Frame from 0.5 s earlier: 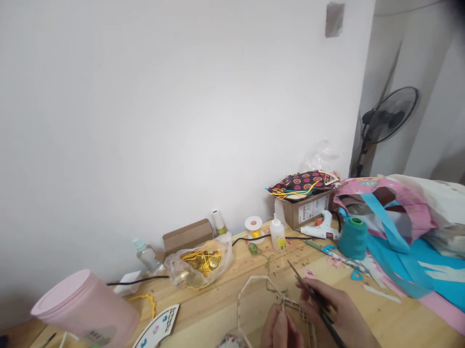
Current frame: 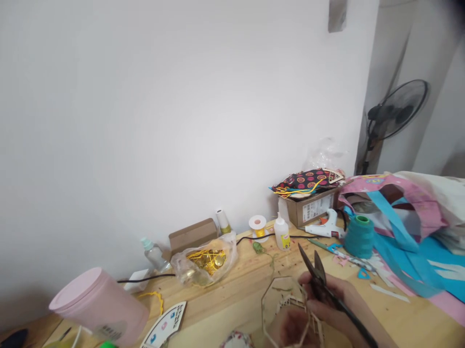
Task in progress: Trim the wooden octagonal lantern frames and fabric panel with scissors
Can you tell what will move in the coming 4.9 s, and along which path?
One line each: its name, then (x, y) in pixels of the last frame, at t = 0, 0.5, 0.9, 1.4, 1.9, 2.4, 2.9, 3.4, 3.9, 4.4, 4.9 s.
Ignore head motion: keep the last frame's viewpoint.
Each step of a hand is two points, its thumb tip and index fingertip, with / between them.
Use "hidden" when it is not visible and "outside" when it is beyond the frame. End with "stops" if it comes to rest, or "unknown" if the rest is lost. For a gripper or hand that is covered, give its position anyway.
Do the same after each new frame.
black scissors: (323, 288) (309, 297) (321, 304) (320, 307) (319, 310) (325, 306) (318, 308) (319, 308) (328, 308) (324, 311) (323, 310)
thin plain octagonal wooden frame: (285, 313) (298, 331) (293, 326) (288, 327) (288, 328) (288, 326) (286, 327) (287, 329) (282, 324) (280, 321) (278, 323)
right hand: (306, 299)/(299, 284) (311, 306)/(296, 293) (336, 311)/(320, 306) (333, 310)/(326, 315) (329, 314)/(328, 329) (327, 325)/(325, 318) (327, 312)/(324, 316) (333, 313)/(327, 319) (325, 321)/(330, 324) (327, 317)/(327, 322) (332, 313)/(328, 319)

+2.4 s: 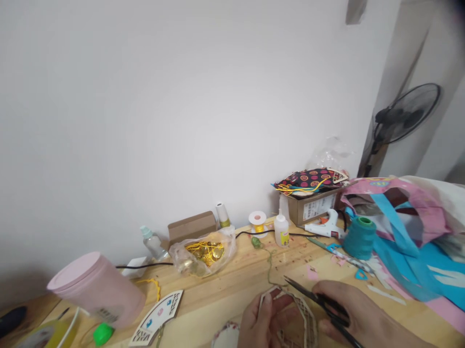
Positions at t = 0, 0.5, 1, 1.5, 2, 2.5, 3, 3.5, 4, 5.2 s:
black scissors: (321, 303) (313, 304) (314, 304) (324, 305) (319, 307) (318, 306) (335, 295) (328, 283) (300, 289) (321, 265)
thin plain octagonal wooden frame: (283, 320) (281, 321) (282, 323) (277, 317) (276, 315) (273, 316) (277, 316) (283, 320) (281, 324) (254, 305)
left hand: (272, 288)/(279, 288) (273, 289)/(281, 288) (273, 290)/(284, 292) (266, 286)/(274, 287) (265, 284)/(271, 285) (265, 284)/(271, 285) (263, 284)/(272, 286) (269, 290)/(277, 294) (276, 294)/(284, 295) (247, 283)/(254, 278)
right hand: (322, 321)/(320, 314) (322, 309)/(319, 312) (329, 310)/(322, 316) (321, 317)/(325, 320) (323, 313)/(322, 318) (328, 310)/(323, 316) (318, 298)/(325, 308) (305, 280)/(310, 268) (287, 295)/(281, 279) (300, 257)/(298, 245)

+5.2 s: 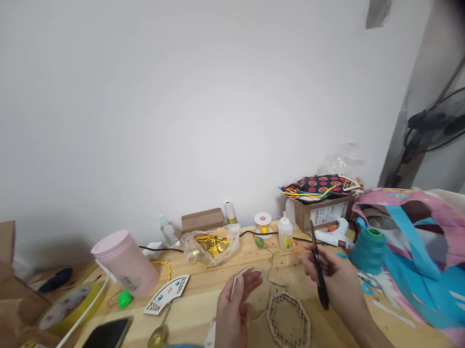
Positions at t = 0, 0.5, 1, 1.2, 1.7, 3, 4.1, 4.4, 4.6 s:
black scissors: (319, 268) (308, 262) (303, 269) (300, 272) (303, 270) hidden (302, 280) (309, 270) (311, 271)
thin plain octagonal wooden frame: (251, 293) (265, 324) (284, 313) (286, 311) (240, 277) (227, 286) stops
octagonal wooden lattice frame: (288, 321) (288, 321) (291, 317) (292, 315) (241, 277) (227, 281) stops
white octagonal fabric panel: (211, 335) (211, 335) (211, 335) (211, 335) (211, 335) (225, 344) (269, 292) (276, 294) (267, 291)
left hand: (246, 273)/(253, 271) (268, 327)/(283, 300) (291, 335)/(286, 289) (299, 341)/(283, 284) (250, 298)/(237, 255) (228, 347)/(220, 303) (263, 282)/(271, 273) (268, 291)/(273, 276) (269, 286)/(269, 274)
right hand: (298, 256)/(299, 246) (302, 258)/(295, 249) (301, 266)/(291, 257) (298, 270)/(290, 262) (297, 268)/(291, 259) unknown

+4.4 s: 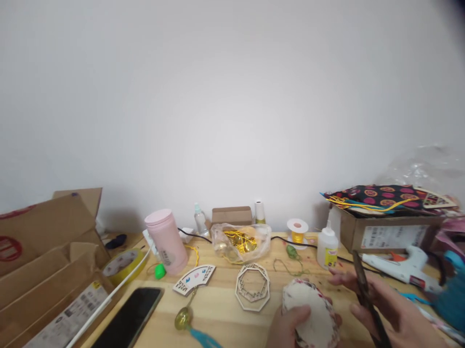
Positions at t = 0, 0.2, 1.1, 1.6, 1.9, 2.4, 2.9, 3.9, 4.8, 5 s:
black scissors: (365, 296) (368, 299) (341, 305) (358, 302) (347, 300) (333, 309) (335, 309) (337, 307) (364, 298) (348, 295)
white octagonal fabric panel: (310, 314) (298, 307) (296, 305) (290, 303) (288, 300) (289, 299) (295, 310) (304, 321) (325, 319) (299, 298)
left hand: (304, 305)/(310, 291) (306, 299)/(304, 287) (299, 291)/(288, 286) (297, 290)/(289, 284) (293, 286)/(286, 284) (292, 286)/(286, 282) (297, 289)/(291, 280) (314, 313)/(304, 294) (343, 332)/(336, 300) (313, 300)/(306, 286)
right hand: (344, 299)/(339, 277) (352, 301)/(340, 270) (343, 311)/(343, 317) (338, 298)/(345, 310) (346, 332)/(330, 292) (332, 313)/(335, 316) (337, 319)/(333, 311) (340, 319)/(334, 307) (340, 297)/(339, 287) (335, 307)/(333, 290)

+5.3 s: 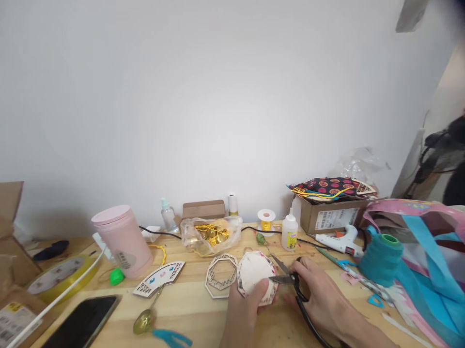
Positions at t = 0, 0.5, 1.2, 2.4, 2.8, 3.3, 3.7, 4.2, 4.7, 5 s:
white octagonal fabric panel: (257, 278) (255, 282) (246, 285) (245, 283) (256, 292) (251, 288) (258, 296) (250, 289) stops
left hand: (267, 276)/(254, 262) (264, 281)/(255, 271) (259, 282)/(250, 272) (256, 280)/(247, 268) (264, 288)/(257, 279) (262, 285)/(256, 280) (269, 290)/(260, 283) (261, 285)/(255, 280) (261, 284)/(256, 280) (259, 284)/(252, 278)
right hand: (292, 293)/(293, 285) (291, 293)/(293, 285) (288, 284)/(290, 277) (288, 292)/(287, 284) (291, 277)/(292, 273) (289, 296)/(287, 286) (290, 289)/(289, 283) (288, 296)/(287, 289) (288, 292)/(286, 284) (289, 290)/(286, 281)

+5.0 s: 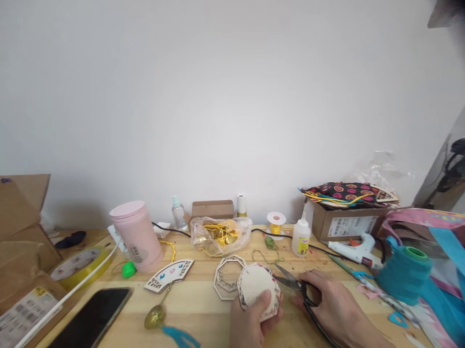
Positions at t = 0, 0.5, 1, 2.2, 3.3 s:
black scissors: (301, 287) (301, 290) (305, 289) (313, 290) (307, 289)
white octagonal fabric panel: (259, 292) (260, 293) (260, 292) (259, 291) (275, 300)
left hand: (271, 288)/(263, 282) (275, 298)/(267, 287) (273, 288)/(264, 285) (278, 286)/(266, 282) (275, 286)/(264, 270)
right hand: (301, 297)/(298, 287) (301, 292)/(300, 288) (301, 299)/(298, 289) (299, 291)/(305, 300) (306, 291)/(306, 282)

